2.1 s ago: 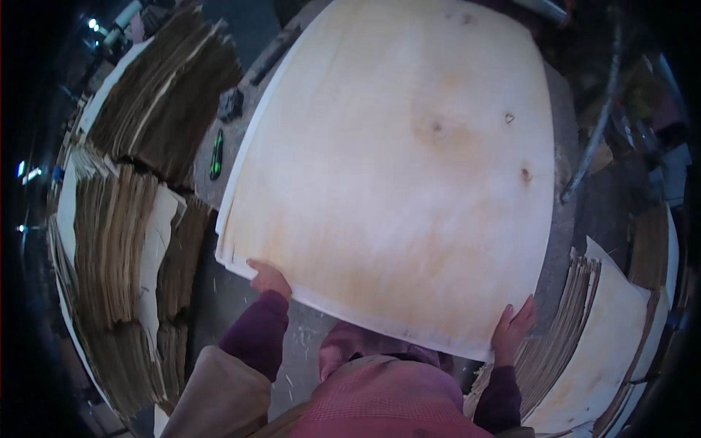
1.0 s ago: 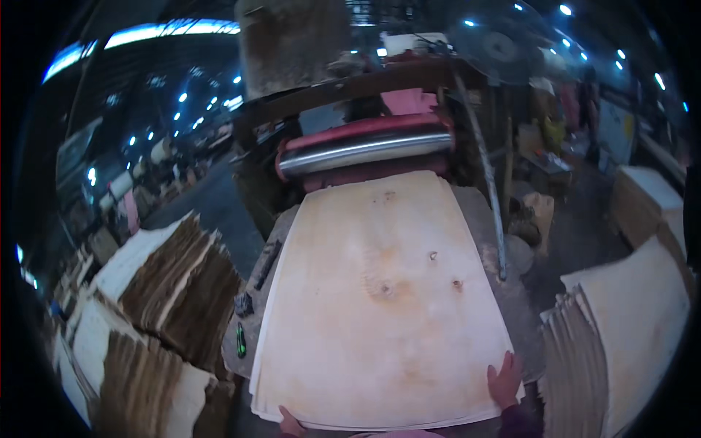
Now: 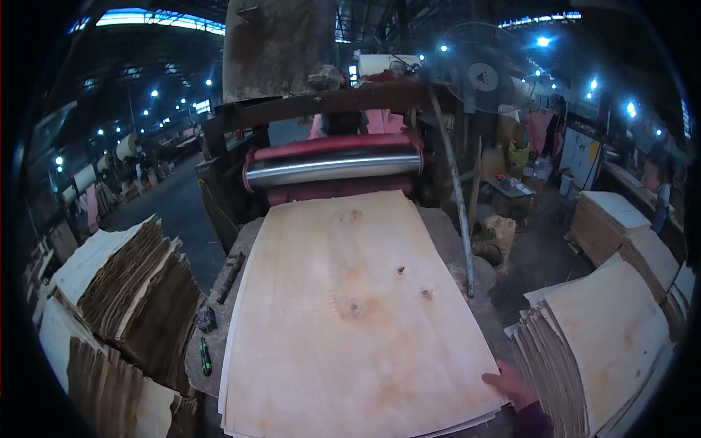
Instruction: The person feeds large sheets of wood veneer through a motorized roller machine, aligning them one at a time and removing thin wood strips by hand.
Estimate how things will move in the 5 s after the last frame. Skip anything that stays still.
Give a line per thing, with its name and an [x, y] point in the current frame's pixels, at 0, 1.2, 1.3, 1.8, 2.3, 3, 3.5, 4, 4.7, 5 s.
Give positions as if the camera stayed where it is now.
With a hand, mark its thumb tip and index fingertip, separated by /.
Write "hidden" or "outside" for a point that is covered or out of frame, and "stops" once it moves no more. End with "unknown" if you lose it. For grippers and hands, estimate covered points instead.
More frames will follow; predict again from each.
tan veneer sheet with dark knots: [348, 301] [302, 318] [303, 316] [297, 318] [306, 313] [305, 314] [304, 313] [305, 310] [263, 308] [252, 300]
left hand: outside [290, 424]/[303, 425] [289, 424]/[303, 425] [290, 424]/[304, 424] [290, 423]/[304, 424] [291, 424]/[303, 425] [291, 425]/[305, 426] [292, 424]/[305, 425] [281, 419]/[293, 420] [282, 437]/outside
right hand: [486, 377]/[485, 370] [473, 383]/[480, 373] [472, 383]/[480, 374] [473, 383]/[481, 376] [473, 383]/[483, 376] [473, 383]/[482, 376] [473, 383]/[483, 377] [474, 383]/[483, 376] outside/[382, 408] outside/[375, 430]

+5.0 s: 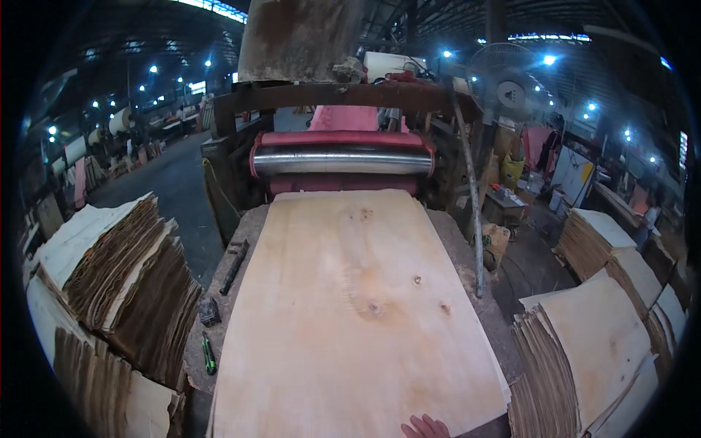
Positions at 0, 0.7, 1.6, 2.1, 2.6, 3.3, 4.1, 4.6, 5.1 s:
tan veneer sheet with dark knots: [353, 301] [330, 251] [337, 203] [337, 203] hidden hidden hidden hidden hidden
white veneer sheet speckled with small knots: hidden [335, 376] [321, 328] [343, 310] [347, 254] [337, 233] [338, 201] [338, 201] hidden
pale veneer sheet with faint spots: hidden hidden hidden hidden [361, 410] [361, 410] [349, 326] [343, 304] [343, 304]
long thin wood strip: hidden hidden hidden hidden hidden hidden hidden [325, 299] [206, 320]
left hand: outside [254, 418]/[258, 420] [220, 394]/[226, 388] [221, 424]/[226, 420] [226, 378]/[230, 375] [289, 345]/[293, 336] outside [304, 407]/[310, 407] [205, 390]/[211, 387]
right hand: outside/[407, 426] [385, 320]/[375, 298] outside/[398, 420] outside/[414, 429] [400, 369]/[393, 346] [394, 328]/[387, 305] [376, 344]/[380, 329] [337, 385]/[346, 383] [389, 405]/[393, 394]

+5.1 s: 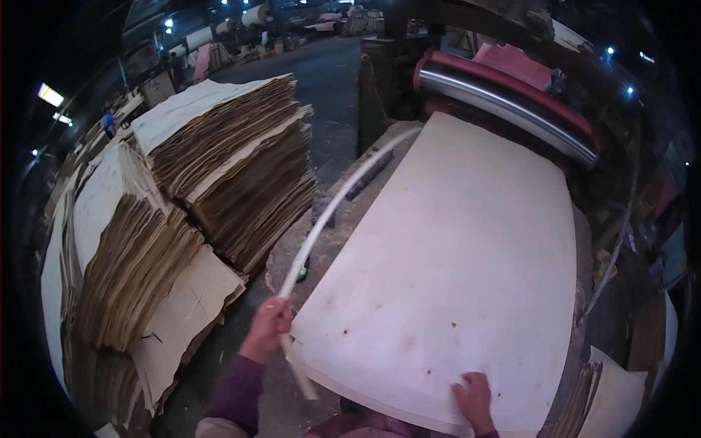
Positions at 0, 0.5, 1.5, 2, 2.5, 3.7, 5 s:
pale veneer sheet with faint spots: [460, 257] [460, 257] [484, 254] [494, 222] [502, 186] [502, 186] hidden
pale veneer sheet with tiny dark marks: hidden hidden hidden [434, 372] [452, 317] [516, 291] [566, 191]
left hand: [283, 302]/[290, 300] [214, 265]/[215, 265] [355, 365]/[363, 362] [342, 374]/[351, 377] [337, 375]/[346, 377] [337, 385]/[344, 398] [296, 320]/[295, 321]
right hand: [455, 389]/[466, 379] [440, 419]/[455, 394] [441, 421]/[463, 400] [475, 339]/[480, 313] [476, 330]/[485, 317] outside/[475, 423] [438, 424]/[457, 409]

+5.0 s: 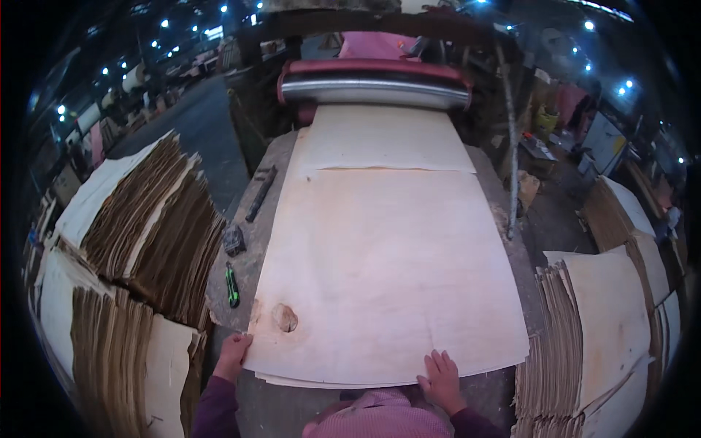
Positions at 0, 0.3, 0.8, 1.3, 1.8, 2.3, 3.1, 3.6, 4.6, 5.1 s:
veneer sheet with one large round knot: [383, 257] [374, 263] [415, 240] [397, 185] [370, 161] [370, 161] [370, 161] hidden hidden hidden
veneer sheet with a crack and an edge knot: hidden hidden hidden [391, 329] [374, 294] [347, 287] [397, 222] [393, 172] [387, 131] [387, 131]
veneer sheet with two knot holes: hidden hidden hidden hidden hidden hidden hidden [381, 325] [370, 260] [401, 217]
left hand: [250, 340]/[250, 342] [247, 314]/[258, 306] [252, 361]/[254, 357] [266, 363]/[268, 363] [264, 350]/[259, 352] [250, 336]/[253, 341] [246, 352]/[251, 353] [256, 367]/[259, 371] [229, 339]/[239, 331] [244, 365]/[248, 361]
right hand: [420, 378]/[428, 358] [421, 381]/[426, 356] [439, 397]/[443, 370] [433, 287]/[428, 264] [404, 294]/[409, 276] [420, 385]/[425, 364] [440, 380]/[438, 354] [421, 276]/[416, 252] [436, 377]/[439, 349] [450, 382]/[445, 359]

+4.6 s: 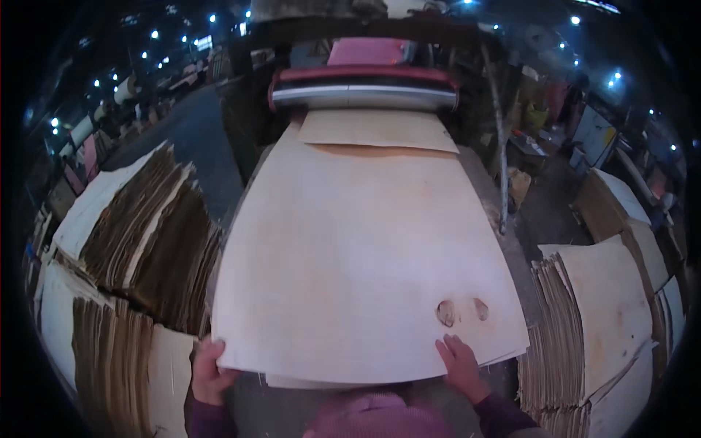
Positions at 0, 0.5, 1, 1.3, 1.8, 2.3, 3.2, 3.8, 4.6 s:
veneer sheet with two knot holes: [364, 252] [392, 211] [399, 156] [388, 158] [356, 160] [356, 160] hidden hidden hidden
veneer sheet with two knot holes: hidden hidden [393, 332] [391, 306] [356, 273] [354, 287] [424, 182] [363, 146] [363, 146]
veneer sheet with two knot holes: hidden hidden hidden hidden hidden hidden [386, 365] [383, 300] [378, 255]
left hand: [229, 344]/[238, 335] [245, 370]/[249, 366] [248, 349]/[251, 350] [264, 371]/[266, 372] [261, 365]/[260, 370] [257, 346]/[255, 348] [251, 345]/[255, 345] [268, 365]/[263, 364] [264, 331]/[272, 327]
right hand: [438, 372]/[439, 344] [452, 375]/[445, 353] [424, 290]/[419, 266] [419, 248]/[419, 230] [431, 369]/[435, 348] [428, 381]/[435, 358] [434, 331]/[426, 310] [399, 272]/[398, 256] [421, 379]/[423, 353]

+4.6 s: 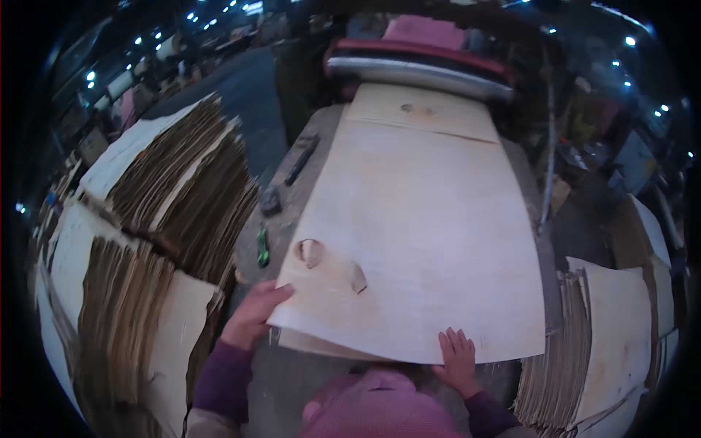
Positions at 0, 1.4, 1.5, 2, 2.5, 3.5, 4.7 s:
veneer sheet with two knot holes: [416, 230] [410, 152] [410, 152] [410, 152] [410, 152] hidden hidden
plain pale veneer sheet: hidden [399, 275] [398, 264] [427, 226] [441, 191] [404, 148] [436, 87]
veneer sheet with four brown knots: hidden hidden hidden hidden hidden [396, 286] [420, 219]
left hand: [291, 290]/[299, 288] [285, 330]/[280, 331] [282, 328]/[275, 326] [279, 306]/[287, 291] [273, 343]/[273, 333] [280, 329]/[282, 330] [275, 341]/[275, 328]
right hand: [434, 364]/[442, 338] [427, 262]/[431, 245] [425, 292]/[432, 273] [459, 350]/[470, 323] [449, 381]/[452, 352] [431, 253]/[434, 237] [454, 382]/[458, 353]

